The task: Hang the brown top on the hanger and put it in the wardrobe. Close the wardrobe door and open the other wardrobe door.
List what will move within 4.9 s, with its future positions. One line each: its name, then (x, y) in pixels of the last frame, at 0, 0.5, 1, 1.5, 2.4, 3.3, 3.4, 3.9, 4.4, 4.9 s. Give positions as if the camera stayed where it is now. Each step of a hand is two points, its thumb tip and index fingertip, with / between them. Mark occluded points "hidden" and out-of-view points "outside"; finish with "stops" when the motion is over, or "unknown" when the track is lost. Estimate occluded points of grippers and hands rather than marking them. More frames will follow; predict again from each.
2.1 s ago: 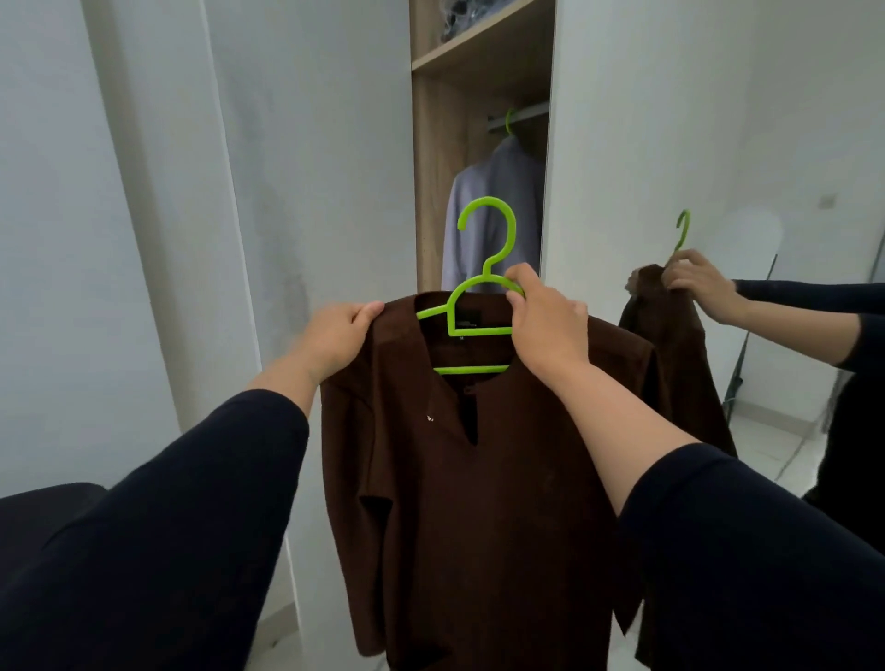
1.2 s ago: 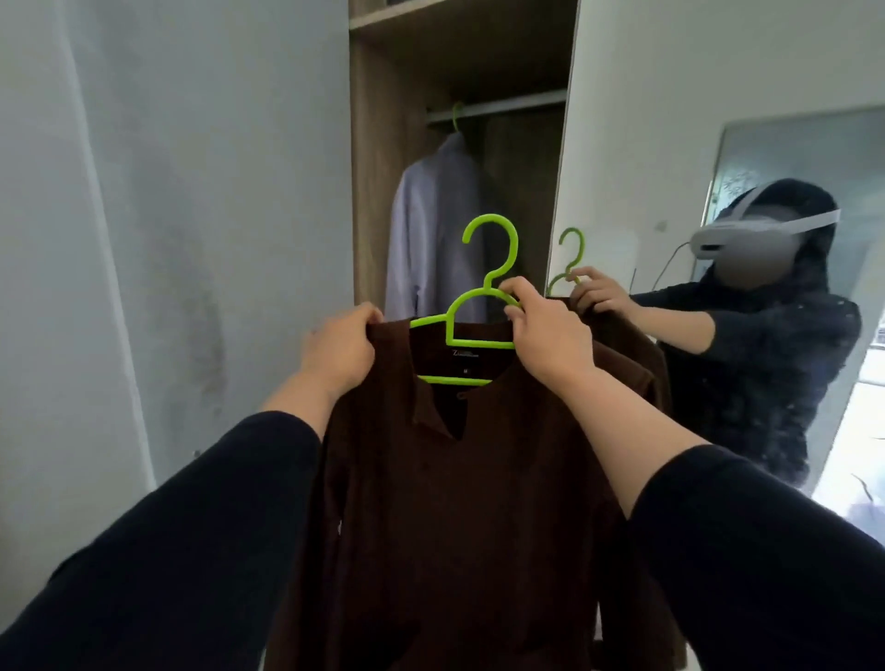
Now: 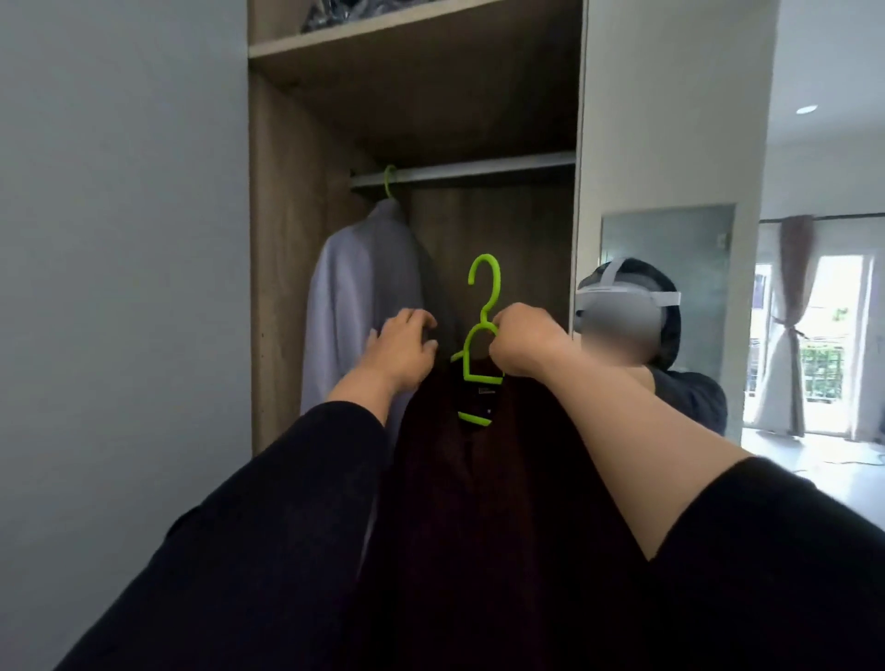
brown long-sleeved top: (477, 533) (440, 393) (432, 342) (437, 353) (466, 511) (466, 511) (466, 511) (466, 511) hidden hidden
green plastic hanger: (483, 339) (445, 251) (436, 182) (438, 199) (471, 202) (471, 202) (471, 202) (471, 202) hidden hidden
white wardrobe door, left-hinged: (118, 304) (118, 304) (118, 304) (118, 304) (118, 304) (30, 465) (45, 482) (237, 631) (399, 509) (412, 495)
left hand: (433, 342)/(431, 326) (365, 252)/(363, 228) (384, 244)/(382, 226) (386, 250)/(385, 235) (275, 427)/(285, 369) outside outside (249, 627)/(207, 594) (530, 610)/(508, 550) (587, 608)/(536, 503)
right hand: (498, 340)/(496, 340) (472, 256)/(477, 258) (455, 187)/(457, 188) (454, 224)/(457, 219) (396, 440)/(382, 400) outside outside outside outside/(557, 625) outside/(591, 621)

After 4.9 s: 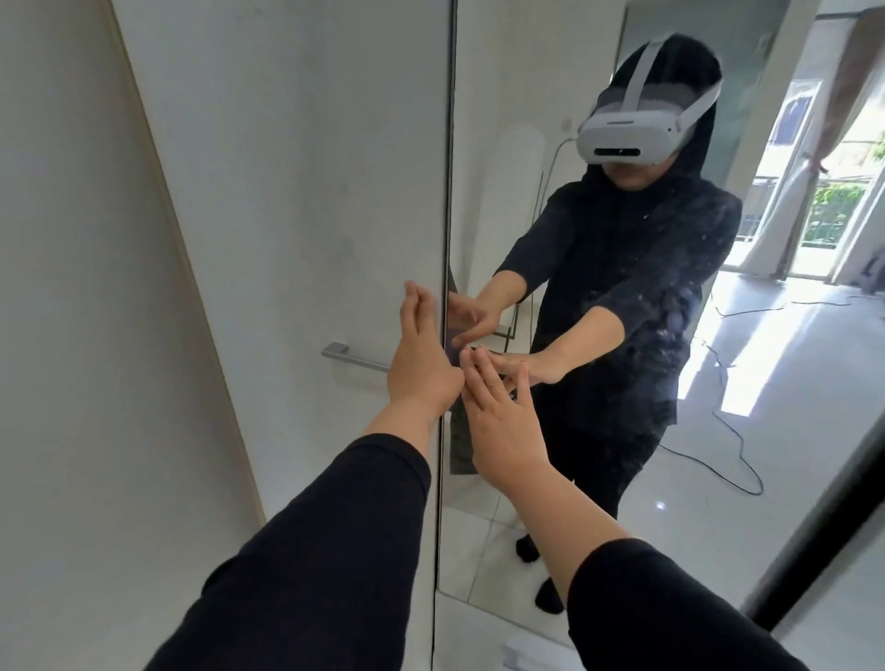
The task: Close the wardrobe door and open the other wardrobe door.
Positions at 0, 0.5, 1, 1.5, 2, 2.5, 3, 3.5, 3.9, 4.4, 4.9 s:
white wardrobe door, left-hinged: (325, 277) (293, 663) stops
white wardrobe door, right-hinged: (846, 609) (846, 609) (846, 609) outside outside hidden hidden hidden hidden hidden hidden
left hand: (456, 353)/(422, 279) (475, 380)/(454, 316) (833, 490)/(856, 447) outside outside outside unknown
right hand: (474, 424)/(462, 364) (553, 470)/(537, 414) outside outside outside outside unknown

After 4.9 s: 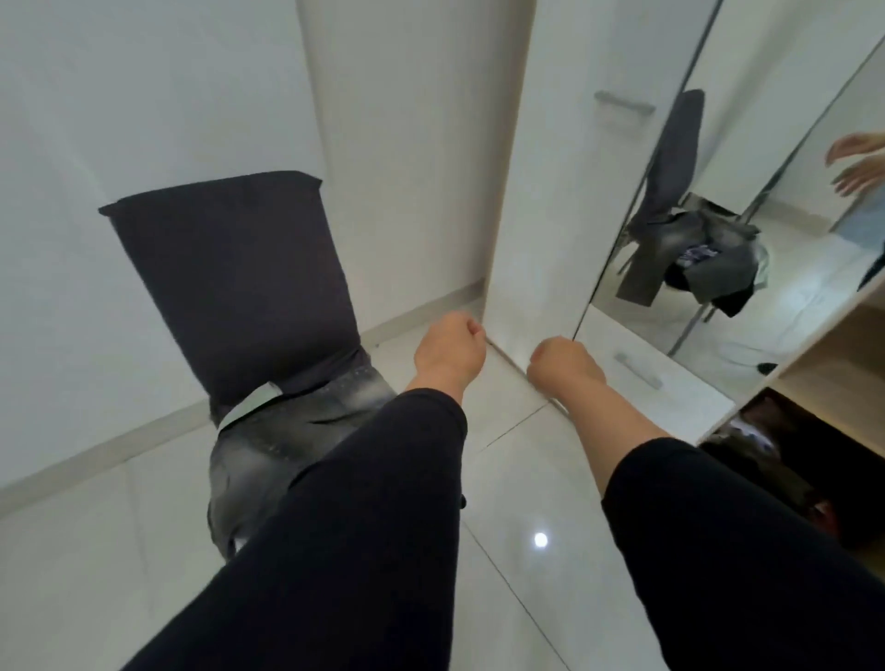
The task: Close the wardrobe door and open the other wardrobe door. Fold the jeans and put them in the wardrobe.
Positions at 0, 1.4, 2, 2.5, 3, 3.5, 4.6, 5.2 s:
grey denim jeans: (290, 443) (329, 409) (326, 390) (324, 398) (316, 405) (330, 401) (328, 381) (270, 414)
left hand: (476, 332)/(483, 338) (354, 427)/(353, 418) (363, 359)/(358, 357) (357, 362)/(354, 363) (369, 358)/(357, 364) (362, 362)/(355, 360) (371, 364)/(369, 372) (215, 443)/(239, 425)
right hand: (547, 366)/(539, 367) (425, 398)/(415, 397) (421, 348)/(416, 346) (404, 357)/(399, 359) (409, 410)/(406, 415) (415, 390)/(408, 397) (388, 338)/(393, 334) (210, 442)/(223, 443)

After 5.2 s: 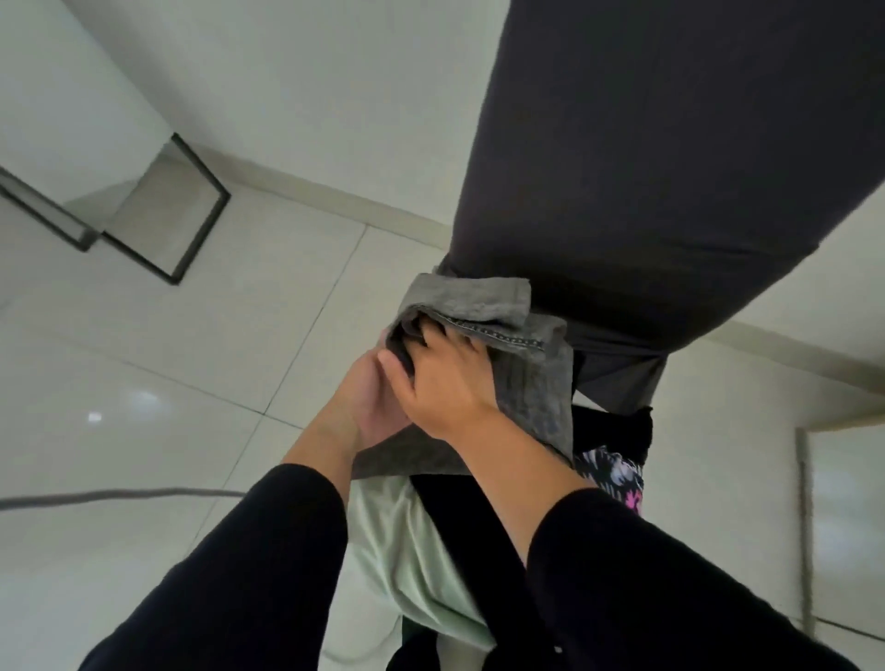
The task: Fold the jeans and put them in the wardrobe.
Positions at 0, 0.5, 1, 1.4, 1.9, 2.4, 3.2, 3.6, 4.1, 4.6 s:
grey denim jeans: (484, 374) (435, 388) (427, 393) (435, 391) (416, 387) (595, 449) (510, 460) (472, 435) (459, 413) (456, 428)
left hand: (399, 338)/(440, 341) (339, 380)/(357, 391) (343, 399)/(320, 413) (350, 391)/(352, 412) (302, 371)/(284, 386) (456, 393)/(417, 394) (572, 498)/(557, 497) (379, 364)/(437, 417) (364, 412)/(361, 411) (439, 410)/(426, 360)
right hand: (386, 349)/(405, 347) (377, 385)/(360, 390) (474, 387)/(475, 366) (542, 374)/(561, 417) (571, 337)/(572, 359) (876, 432)/(834, 452) (601, 425)/(590, 428) (459, 363)/(426, 388) (435, 492)/(451, 437) (481, 423)/(504, 385)

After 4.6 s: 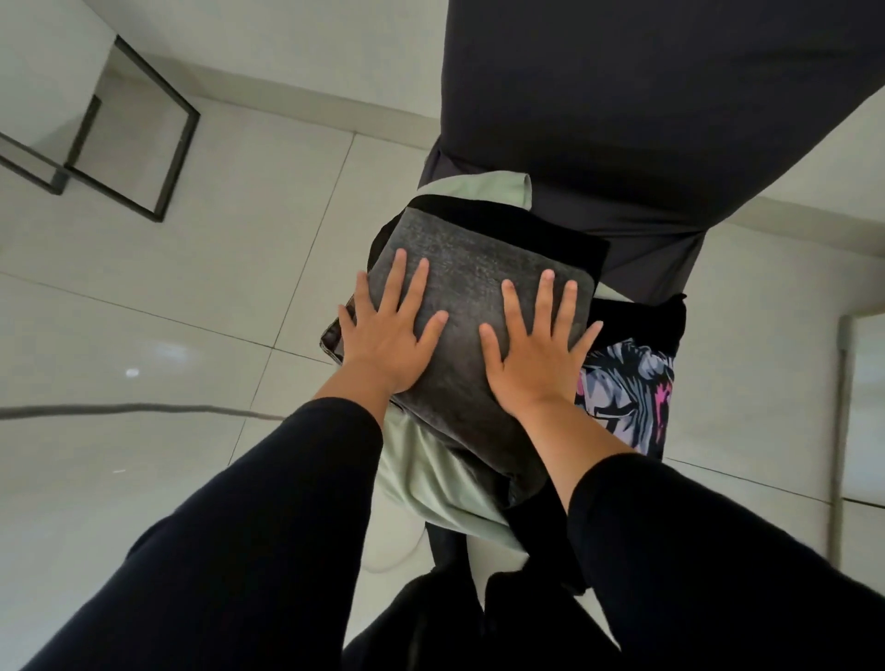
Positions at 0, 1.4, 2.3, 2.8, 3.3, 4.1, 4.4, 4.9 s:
grey denim jeans: (463, 332) outside hidden hidden hidden hidden hidden hidden
left hand: (442, 313)/(422, 260) (814, 193)/(646, 186) unknown
right hand: (490, 324)/(514, 279) outside unknown

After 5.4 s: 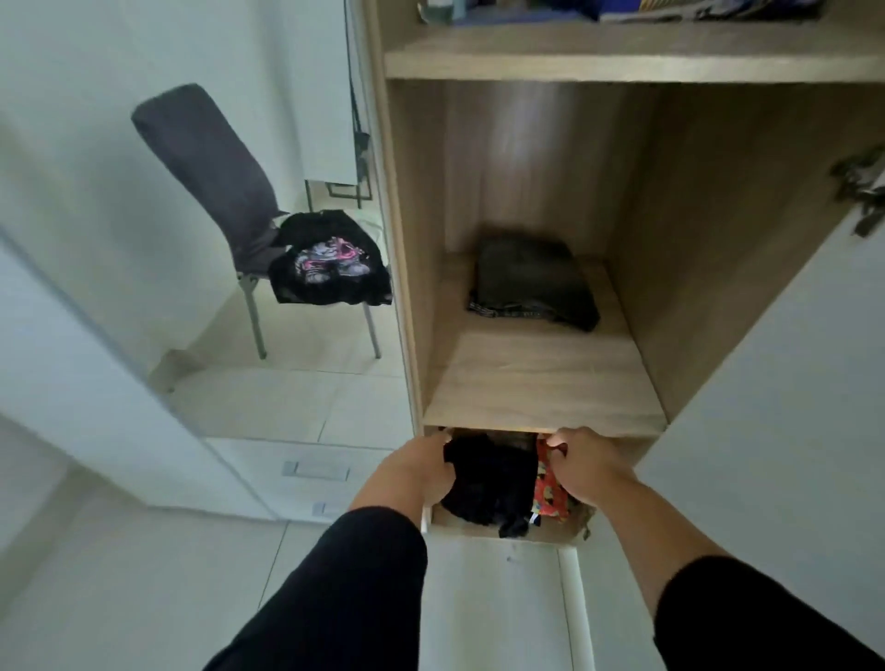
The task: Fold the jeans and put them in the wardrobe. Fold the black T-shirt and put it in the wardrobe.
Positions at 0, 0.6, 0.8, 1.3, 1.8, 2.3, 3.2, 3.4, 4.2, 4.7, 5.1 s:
black T-shirt with cat print: (329, 260) (329, 260) (329, 260) (329, 260) outside outside outside outside outside outside outside
left hand: (448, 462)/(450, 434) outside unknown
right hand: (557, 450)/(547, 440) outside outside outside outside outside outside outside outside unknown

